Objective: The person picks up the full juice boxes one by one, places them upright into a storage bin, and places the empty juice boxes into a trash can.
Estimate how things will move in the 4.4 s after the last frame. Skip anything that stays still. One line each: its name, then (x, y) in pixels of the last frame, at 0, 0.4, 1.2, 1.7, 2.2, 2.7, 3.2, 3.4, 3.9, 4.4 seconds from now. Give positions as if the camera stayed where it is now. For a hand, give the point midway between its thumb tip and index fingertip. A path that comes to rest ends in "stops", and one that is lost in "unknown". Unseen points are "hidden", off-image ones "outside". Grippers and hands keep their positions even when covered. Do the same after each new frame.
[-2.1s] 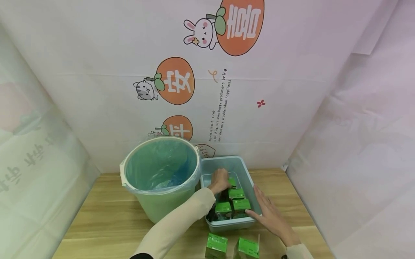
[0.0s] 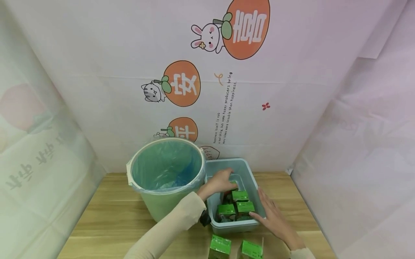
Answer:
left hand: (241, 179) (244, 181) (224, 187) (191, 180) (163, 173) (148, 173) (143, 172) stops

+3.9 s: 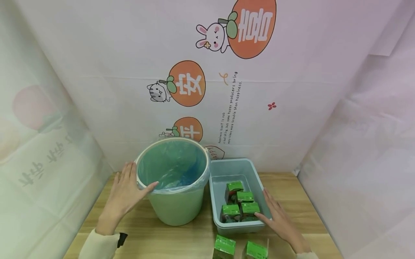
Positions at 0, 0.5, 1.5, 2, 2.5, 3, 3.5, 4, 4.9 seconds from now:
green juice box with straw: (255, 253) (255, 253) (255, 253) (255, 253) (253, 252) (253, 251) (261, 248) (267, 244) (257, 204)
right hand: (264, 201) (267, 206) (267, 241) (260, 251) (256, 251) (258, 250) (262, 247) (268, 239) (258, 194)

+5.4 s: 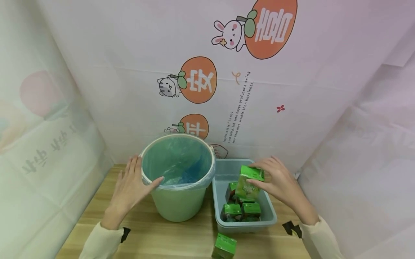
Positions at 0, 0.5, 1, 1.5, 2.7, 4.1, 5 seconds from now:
green juice box with straw: (250, 183) (233, 162) (203, 152) (188, 153) (173, 182) stops
right hand: (253, 174) (234, 154) (204, 144) (190, 144) (203, 156) (217, 197) (216, 218)

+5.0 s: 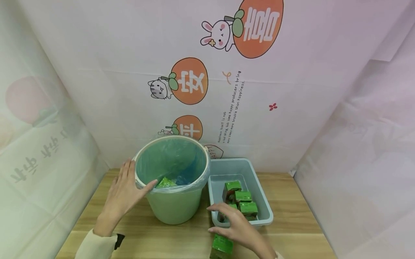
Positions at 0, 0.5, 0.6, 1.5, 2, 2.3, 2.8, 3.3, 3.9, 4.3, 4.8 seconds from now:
right hand: (211, 219) (208, 233) (208, 235) (207, 251) (208, 251) (208, 252) (209, 252) (214, 249) (216, 243) stops

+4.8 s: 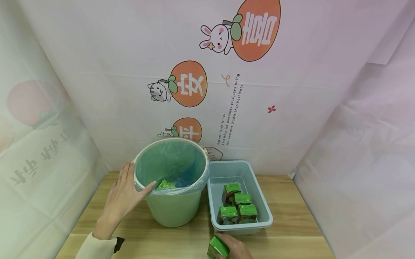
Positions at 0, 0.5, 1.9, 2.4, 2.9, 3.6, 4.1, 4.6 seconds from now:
green juice box: (218, 249) (217, 249) (219, 216) (214, 189) (210, 177) (203, 165) (192, 160) (186, 171)
right hand: (219, 245) (218, 245) (220, 206) (216, 178) (211, 166) (203, 154) (193, 149) (190, 151)

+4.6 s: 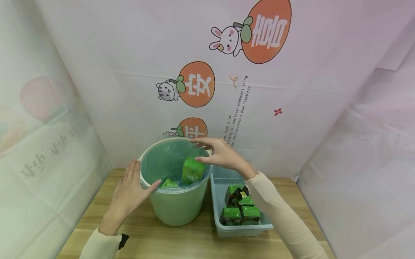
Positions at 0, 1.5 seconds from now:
right hand: (197, 151) (214, 159)

